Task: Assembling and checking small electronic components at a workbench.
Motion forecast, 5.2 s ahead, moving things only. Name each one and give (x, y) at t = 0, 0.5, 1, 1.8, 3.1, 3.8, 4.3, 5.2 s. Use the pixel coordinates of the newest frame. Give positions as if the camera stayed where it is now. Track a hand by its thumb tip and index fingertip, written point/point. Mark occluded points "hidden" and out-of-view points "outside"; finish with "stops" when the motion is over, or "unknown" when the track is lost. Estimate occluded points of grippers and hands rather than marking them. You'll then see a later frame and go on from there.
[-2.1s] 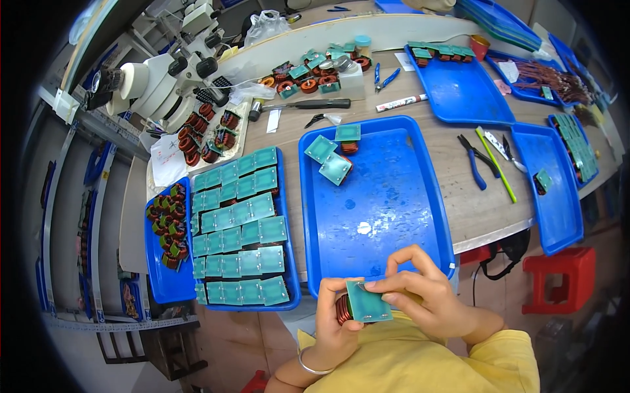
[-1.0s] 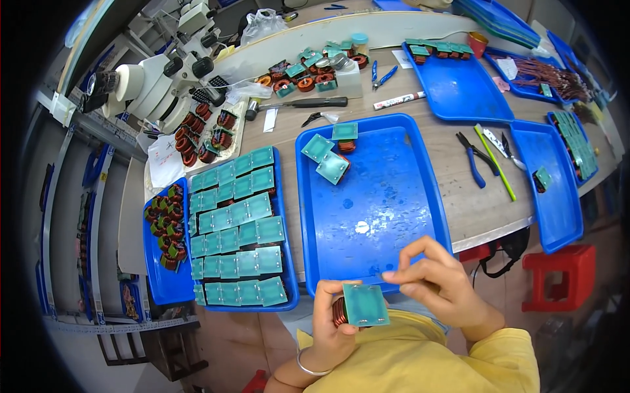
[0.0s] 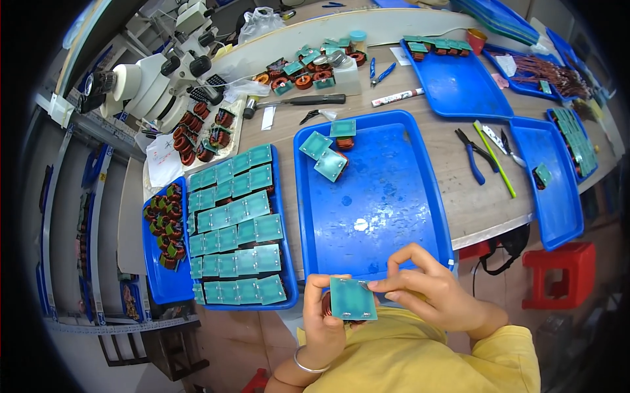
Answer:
left hand: (331, 323)/(345, 281) (333, 323)/(343, 277) (337, 323)/(339, 276) (327, 321)/(340, 275) (335, 329)/(340, 278) (335, 327)/(340, 278) (333, 327)/(346, 280) (285, 286)/(355, 291)
right hand: (394, 296)/(377, 289) (389, 294)/(373, 282) (388, 291)/(371, 282) (390, 298)/(373, 291) (386, 295)/(372, 283) (386, 295)/(372, 282) (386, 293)/(373, 281) (381, 328)/(362, 323)

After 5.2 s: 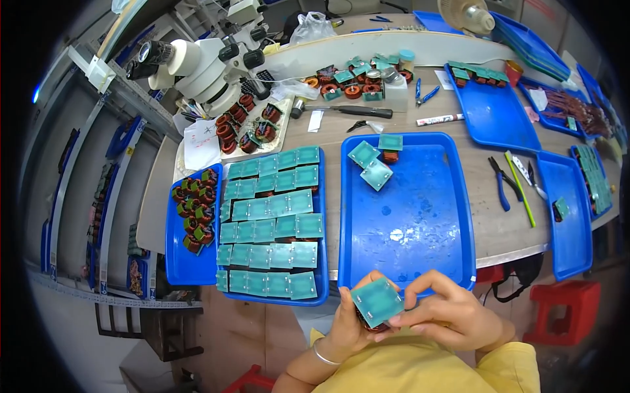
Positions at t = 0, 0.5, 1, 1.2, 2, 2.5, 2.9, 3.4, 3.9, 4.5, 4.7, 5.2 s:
copper coil with green square board: (377, 304) (382, 301) (384, 299) (384, 299) (394, 299) (393, 306) (381, 304) (381, 312) (376, 312) (375, 303) (371, 304) (376, 300)
small yellow craft knife: (415, 328) hidden hidden hidden (425, 313) (454, 298) (426, 319) (420, 326) (415, 332) (412, 326) stops
left hand: (330, 281)/(388, 294) (346, 274)/(396, 292) (349, 271)/(398, 289) (349, 271)/(396, 290) (358, 279)/(405, 290) (369, 302)/(397, 291) (375, 315)/(383, 285) (413, 341)/(385, 294) (408, 337)/(375, 290) (404, 327)/(376, 282) (402, 324)/(372, 281) (403, 321)/(376, 279)
right hand: (413, 328)/(399, 321) (419, 297)/(403, 289) (419, 303)/(403, 296) (410, 319)/(393, 313) (423, 318)/(411, 310) (437, 309)/(427, 295) (424, 327)/(411, 321) (436, 316)/(426, 306) (418, 340)/(407, 332) (416, 331)/(402, 324) (415, 331)/(400, 320) (417, 328)/(402, 319)

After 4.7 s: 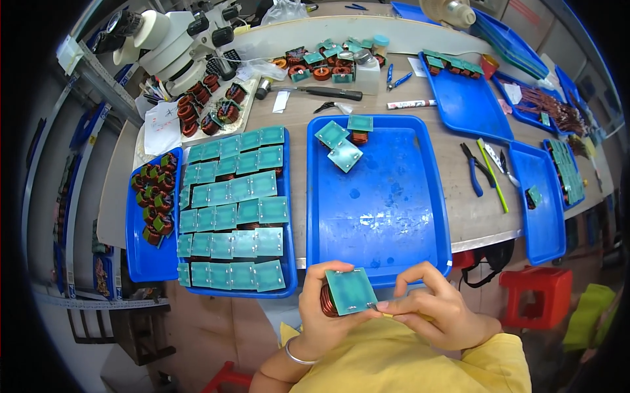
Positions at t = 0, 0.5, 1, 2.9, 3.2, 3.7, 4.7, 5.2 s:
copper coil with green square board: (348, 293) (351, 289) (351, 286) (357, 282) (358, 282) (357, 280) (353, 276) (364, 291)
small yellow craft knife: (394, 313) (392, 310) (390, 308) (385, 303) (385, 304) (385, 301) (382, 299) (408, 267)
left hand: (383, 313)/(347, 268) (383, 310)/(350, 266) (380, 308)/(350, 264) (385, 301)/(357, 261) (384, 301)/(358, 261) (382, 296)/(358, 260) (380, 291)/(353, 255) (342, 304)/(378, 269)
right hand: (397, 320)/(382, 309) (400, 316)/(384, 307) (397, 317)/(379, 305) (392, 312)/(376, 297) (392, 309)/(376, 294) (389, 308)/(373, 293) (388, 302)/(372, 286) (410, 273)/(400, 257)

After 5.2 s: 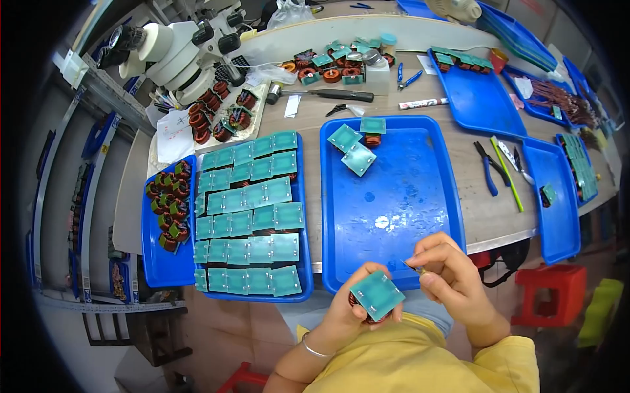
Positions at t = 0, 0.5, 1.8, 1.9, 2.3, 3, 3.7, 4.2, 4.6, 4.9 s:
copper coil with green square board: (376, 297) (380, 288) (358, 296) (357, 297) (359, 294) (365, 292) (353, 293) (168, 264) (179, 256) (180, 256)
small yellow craft knife: (420, 271) (430, 278) (426, 275) (430, 263) (409, 311) (404, 315) (452, 257) (471, 252) (415, 168) (411, 184)
left hand: (353, 311)/(390, 274) (364, 298)/(367, 249) (324, 275)/(371, 282) (327, 274)/(367, 282) (329, 274)/(362, 284) (341, 284)/(361, 279) (337, 297)/(340, 279) (177, 273)/(159, 259) (190, 267)/(173, 244) (153, 276)/(162, 278)
right hand: (422, 278)/(412, 262) (387, 318)/(397, 250) (410, 289)/(397, 280) (427, 260)/(417, 244) (414, 311)/(398, 303) (408, 320)/(391, 308) (444, 233)/(437, 220) (467, 221)/(463, 212) (393, 177)/(400, 141) (354, 175)/(359, 139)

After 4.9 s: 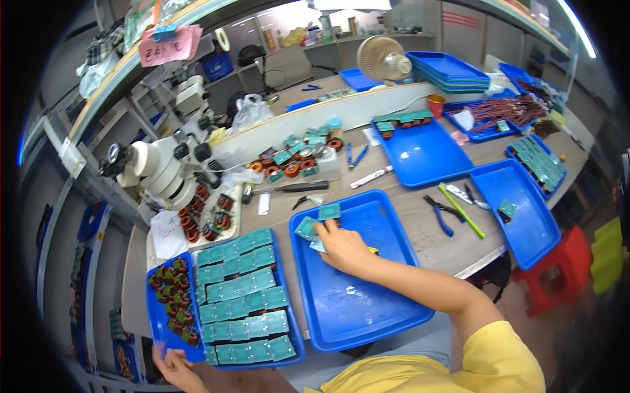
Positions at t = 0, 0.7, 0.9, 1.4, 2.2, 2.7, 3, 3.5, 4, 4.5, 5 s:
copper coil with green square board: (321, 244) (365, 262) (371, 265) (367, 261) (354, 286) (364, 311) (365, 328) (359, 336) (357, 341) (358, 339) (363, 336)
small yellow craft knife: (372, 251) (409, 274) (421, 281) (417, 279) (400, 267) (404, 283) (397, 313) (388, 324) (385, 329) (389, 327) (394, 318)
right hand: (323, 254)/(321, 225) (365, 275)/(367, 242) (369, 278)/(371, 248) (364, 276)/(366, 245) (374, 303)/(364, 254) (395, 292)/(377, 280) (391, 323)/(371, 314) (384, 334)/(365, 324) (383, 337)/(360, 329) (383, 337)/(362, 328) (389, 319)/(371, 311)

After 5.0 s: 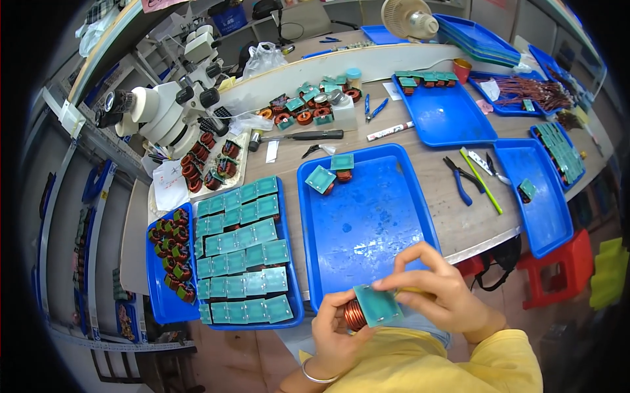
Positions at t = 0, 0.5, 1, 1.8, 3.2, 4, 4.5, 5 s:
copper coil with green square board: (372, 306) (370, 306) (369, 299) (374, 304) (368, 288) (368, 302) stops
small yellow craft knife: (411, 289) (402, 294) (409, 291) (405, 292) (402, 293) (402, 290) (421, 279) (404, 288)
left hand: (378, 324)/(352, 294) (375, 323)/(350, 293) (377, 312)/(352, 291) (381, 321)/(355, 290) (380, 299)/(360, 283) (368, 315)/(351, 285) (380, 318)/(356, 288) (376, 317)/(351, 286)
right hand: (405, 289)/(387, 278) (396, 304)/(377, 293) (397, 298)/(381, 284) (399, 304)/(381, 289) (400, 301)/(384, 290) (398, 301)/(379, 289) (409, 281)/(396, 260) (397, 298)/(381, 284)

